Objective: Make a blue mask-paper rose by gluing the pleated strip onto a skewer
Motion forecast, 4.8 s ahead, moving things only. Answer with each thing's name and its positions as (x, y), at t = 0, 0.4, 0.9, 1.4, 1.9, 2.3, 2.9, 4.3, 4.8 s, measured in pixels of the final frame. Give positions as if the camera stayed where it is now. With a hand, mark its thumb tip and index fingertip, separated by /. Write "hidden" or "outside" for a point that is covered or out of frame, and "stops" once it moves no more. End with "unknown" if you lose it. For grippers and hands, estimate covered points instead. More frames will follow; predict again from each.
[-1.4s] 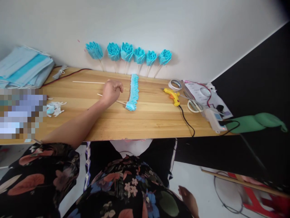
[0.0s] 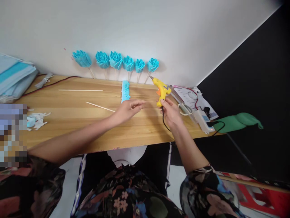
yellow hot glue gun: (162, 89) (150, 85) (146, 90) (146, 91) (149, 92) (152, 95) (161, 94) (141, 85) (141, 85)
left hand: (143, 107)/(147, 105) (151, 96)/(147, 100) (149, 103)/(148, 100) (149, 105)/(149, 101) (150, 106)/(149, 103) (152, 109)/(151, 108) (152, 112)/(153, 107) (108, 112)/(110, 107) (108, 110)/(109, 107)
right hand: (161, 99)/(159, 98) (145, 102)/(148, 94) (179, 109)/(180, 105) (184, 110)/(183, 110) (178, 109)/(172, 107) (151, 108)/(151, 105) (159, 101)/(158, 102) (138, 88)/(139, 92) (141, 85)/(141, 92)

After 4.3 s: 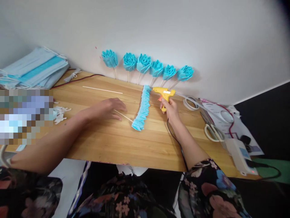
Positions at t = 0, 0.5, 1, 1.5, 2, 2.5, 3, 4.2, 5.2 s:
yellow hot glue gun: (165, 94) (165, 94) (164, 93) (162, 93) (164, 92) (169, 96) (165, 103) (161, 112) (161, 110)
right hand: (161, 97)/(161, 102) (166, 95)/(163, 102) (160, 104)/(162, 100) (158, 105)/(159, 99) (158, 105)/(160, 98) (167, 101)/(166, 102) (163, 111)/(163, 112) (160, 121)/(161, 121) (160, 118)/(164, 120)

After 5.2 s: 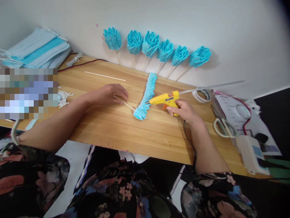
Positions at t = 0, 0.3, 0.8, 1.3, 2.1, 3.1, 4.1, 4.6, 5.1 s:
yellow hot glue gun: (167, 100) (170, 98) (169, 97) (174, 92) (172, 96) (171, 95) (172, 95) (168, 96) (171, 94)
blue pleated strip on a wooden skewer: (147, 97) (147, 97) (147, 97) (147, 97) (146, 99) (146, 100) (144, 103) stops
left hand: (125, 103)/(127, 101) (125, 104)/(127, 101) (125, 105)/(127, 101) (126, 105)/(127, 100) (126, 103)/(123, 105) (126, 105)/(123, 105) (125, 107)/(123, 108) stops
right hand: (165, 108)/(169, 111) (167, 106)/(170, 109) (166, 106)/(168, 107) (171, 101)/(172, 102) (169, 105)/(171, 106) (168, 104)/(172, 106) (169, 105)/(172, 106) (165, 106)/(168, 108) (167, 102)/(167, 103)

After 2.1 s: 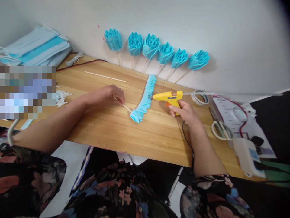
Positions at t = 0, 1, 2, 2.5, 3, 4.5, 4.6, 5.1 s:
blue pleated strip on a wooden skewer: (145, 101) (145, 101) (144, 105) (144, 105) (144, 104) (143, 107) stops
right hand: (168, 107)/(170, 108) (167, 105)/(171, 108) (168, 106)/(171, 108) (164, 107)/(167, 109) (166, 104)/(166, 105) (162, 105)/(166, 107) (162, 105)/(166, 108) (170, 101)/(173, 103)

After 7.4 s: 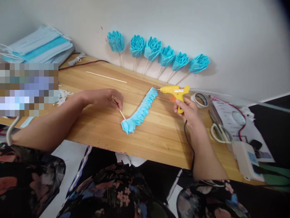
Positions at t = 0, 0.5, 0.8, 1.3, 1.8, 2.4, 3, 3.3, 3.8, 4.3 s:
yellow hot glue gun: (177, 93) (172, 94) (170, 95) (176, 92) stops
right hand: (173, 100)/(176, 104) (168, 103)/(171, 104) (166, 104)/(167, 106) (171, 100)/(175, 103) (171, 101)/(175, 105) (169, 101)/(172, 105) (172, 99)/(175, 104) (170, 101)/(171, 106) (173, 98)/(173, 102) (171, 98)/(172, 105)

